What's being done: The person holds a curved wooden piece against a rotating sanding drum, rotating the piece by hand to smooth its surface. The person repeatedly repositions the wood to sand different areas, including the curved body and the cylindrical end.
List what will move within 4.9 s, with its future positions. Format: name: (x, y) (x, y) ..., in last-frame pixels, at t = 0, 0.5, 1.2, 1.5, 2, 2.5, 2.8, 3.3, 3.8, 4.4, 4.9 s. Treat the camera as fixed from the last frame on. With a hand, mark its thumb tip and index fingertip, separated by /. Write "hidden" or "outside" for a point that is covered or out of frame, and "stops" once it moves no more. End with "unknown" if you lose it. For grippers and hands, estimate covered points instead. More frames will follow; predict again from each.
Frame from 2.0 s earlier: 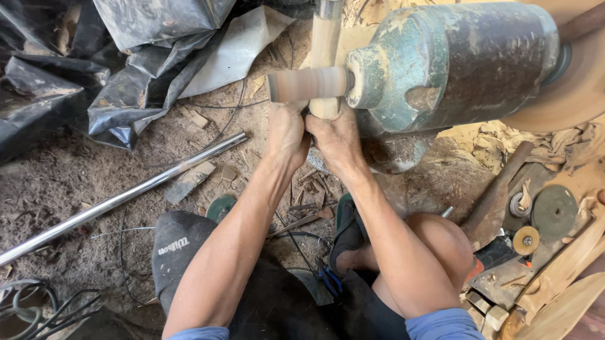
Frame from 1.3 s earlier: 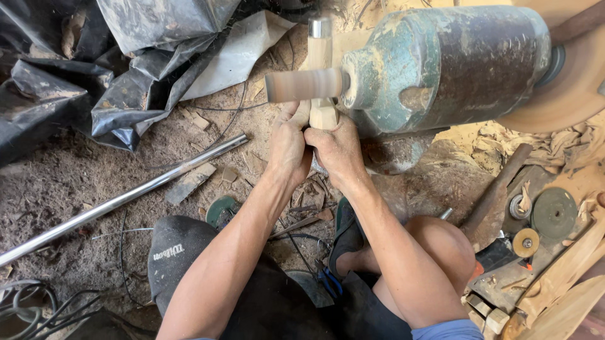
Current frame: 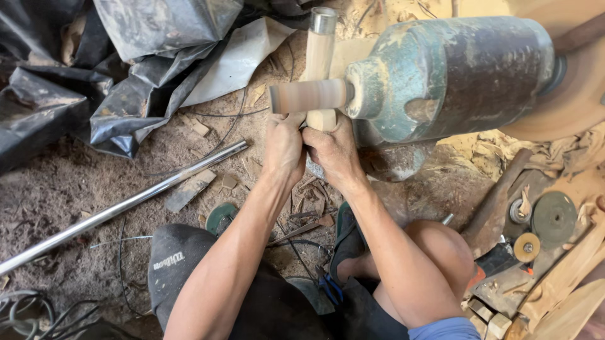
curved wooden handle with metal ferrule: (319, 70) (319, 71) (318, 69) (321, 71) (318, 78) (323, 66) (319, 74) (299, 137) (308, 132) (307, 123) (295, 107)
left hand: (308, 110)/(319, 106) (307, 102)/(318, 98) (309, 108)/(320, 100) (312, 107)/(321, 98) (303, 107)/(314, 95) (308, 102)/(312, 91) (306, 107)/(313, 101) (275, 146)/(256, 118) (286, 155)/(275, 143) (262, 141)/(274, 137) (285, 99)/(288, 85)
right hand: (306, 133)/(304, 129) (304, 131)/(303, 124) (306, 125)/(304, 114) (307, 123)/(307, 115) (306, 138)/(305, 127) (305, 127)/(307, 127) (311, 142)/(310, 139) (328, 141)/(319, 126) (326, 134)/(319, 116) (323, 130)/(307, 123) (325, 125)/(297, 128)

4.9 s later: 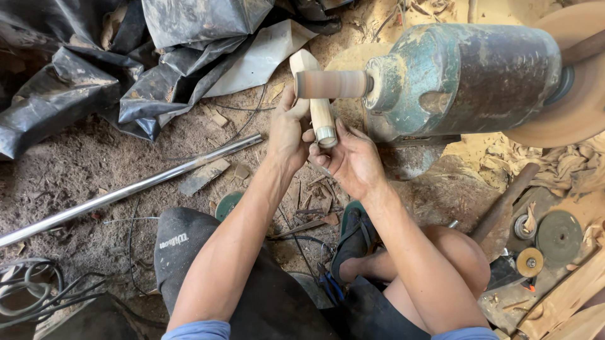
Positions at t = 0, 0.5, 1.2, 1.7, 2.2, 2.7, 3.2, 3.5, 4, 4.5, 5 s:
curved wooden handle with metal ferrule: (317, 100) (307, 123) (342, 75) (350, 70) (354, 68) (352, 70) (353, 67) (346, 82) (354, 68) (352, 76) (354, 71)
left hand: (308, 91)/(312, 80) (281, 125)/(277, 125) (318, 102)/(329, 92) (326, 98)/(337, 90) (328, 98)/(341, 93) (325, 99)/(338, 92) (326, 99)/(339, 98) (324, 104)/(336, 90) (329, 96)/(341, 96) (327, 106)/(338, 98) (329, 99)/(340, 97)
right hand: (344, 120)/(317, 121) (351, 118)/(331, 120) (326, 124)/(325, 126) (332, 117)/(331, 123) (331, 115)/(331, 120) (337, 121)/(334, 125) (335, 116)/(331, 118) (335, 124)/(333, 127) (335, 111)/(332, 117) (344, 127)/(343, 133) (342, 120)/(341, 131)

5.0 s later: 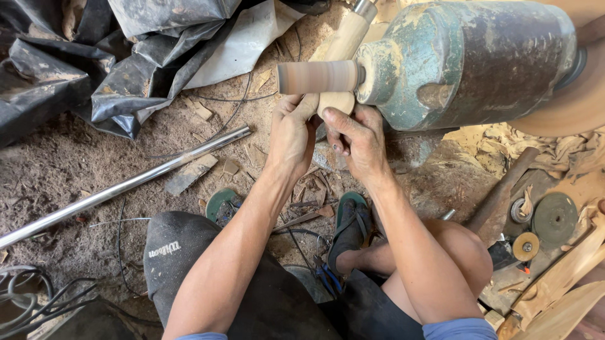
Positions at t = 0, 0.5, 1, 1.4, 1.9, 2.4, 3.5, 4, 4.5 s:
curved wooden handle with metal ferrule: (341, 59) (339, 67) (341, 68) (333, 80) (332, 88) (331, 85) (328, 88) (335, 62) (329, 114)
left hand: (315, 90)/(328, 87) (315, 100)/(327, 93) (318, 101)/(329, 89) (315, 107)/(325, 96) (319, 120)/(325, 111) (318, 116)/(325, 108) (318, 120)/(319, 113) (317, 98)/(324, 89) (321, 146)/(320, 134)
right hand: (330, 114)/(330, 124) (337, 119)/(329, 120) (340, 119)/(332, 119) (336, 124)/(331, 127) (339, 136)/(337, 142) (341, 132)/(339, 137) (340, 134)/(336, 137) (341, 112)/(332, 110) (348, 155)/(335, 153)

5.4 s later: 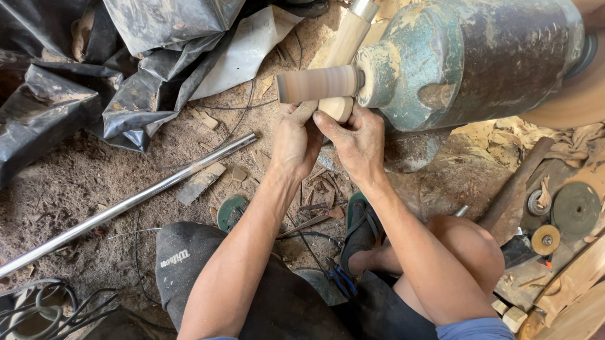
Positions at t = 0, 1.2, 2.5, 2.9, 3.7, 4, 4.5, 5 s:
curved wooden handle with metal ferrule: (340, 60) (327, 100) (323, 102) (324, 91) (332, 91) (333, 120) (327, 116) (331, 95)
left hand: (312, 93)/(326, 90) (316, 128)/(325, 114) (313, 109)/(324, 96) (312, 98)/(327, 100) (319, 94)/(334, 94) (321, 118)/(335, 106) (314, 119)/(330, 111) (317, 95)/(329, 90)
right hand: (320, 115)/(322, 107) (327, 149)/(327, 142) (341, 135)/(323, 136) (352, 121)/(324, 116) (357, 125)/(333, 114) (358, 149)/(333, 141) (357, 136)/(327, 136) (355, 123)/(328, 115)

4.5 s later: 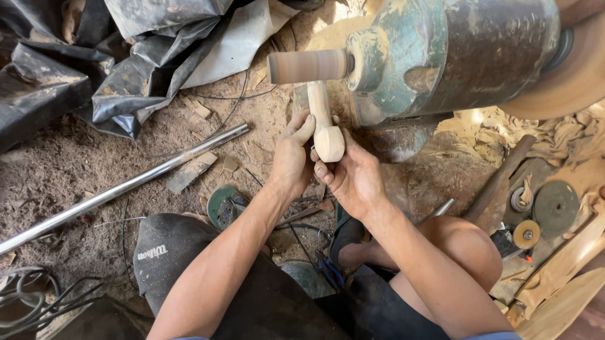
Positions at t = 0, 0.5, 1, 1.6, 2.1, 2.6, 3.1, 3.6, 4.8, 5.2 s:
curved wooden handle with metal ferrule: (321, 113) (326, 93) (325, 118) (324, 84) (322, 121) (324, 96) (322, 115) (329, 92) (323, 79) (323, 120)
left hand: (309, 116)/(324, 108) (311, 92)/(324, 88) (313, 114)/(327, 106) (312, 95)/(319, 104) (311, 122)/(320, 114) (306, 96)/(318, 85) (307, 118)/(319, 103) (313, 97)/(323, 91) (311, 99)/(322, 95) (309, 126)/(317, 116)
right hand: (350, 133)/(321, 133) (348, 120)/(322, 112) (347, 145)/(321, 140) (344, 118)/(324, 105) (348, 141)/(316, 144) (332, 127)/(327, 139) (334, 153)/(329, 157) (339, 124)/(327, 129) (332, 115)/(319, 121) (339, 156)/(325, 159)

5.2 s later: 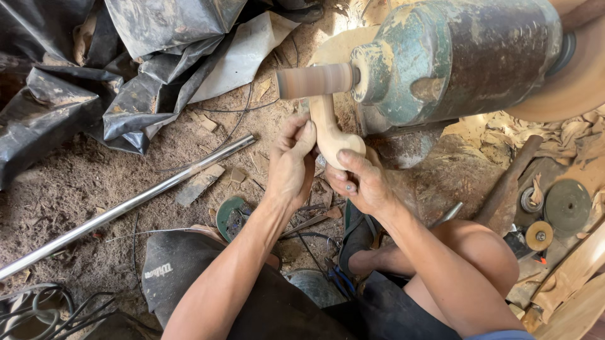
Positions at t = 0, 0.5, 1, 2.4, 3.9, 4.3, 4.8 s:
curved wooden handle with metal ferrule: (324, 119) (321, 112) (325, 73) (322, 80) (310, 86) (317, 73) (316, 68)
left hand: (310, 125)/(318, 114) (304, 115)/(312, 99) (309, 93)/(316, 87) (312, 96)/(321, 88) (303, 94)/(315, 89) (313, 89)/(324, 91) (312, 91)/(321, 93)
right hand: (342, 155)/(328, 158) (340, 140)/(324, 148) (336, 104)/(321, 116) (327, 118)/(326, 130) (338, 125)/(320, 110) (355, 107)/(330, 106) (352, 105)/(329, 103)

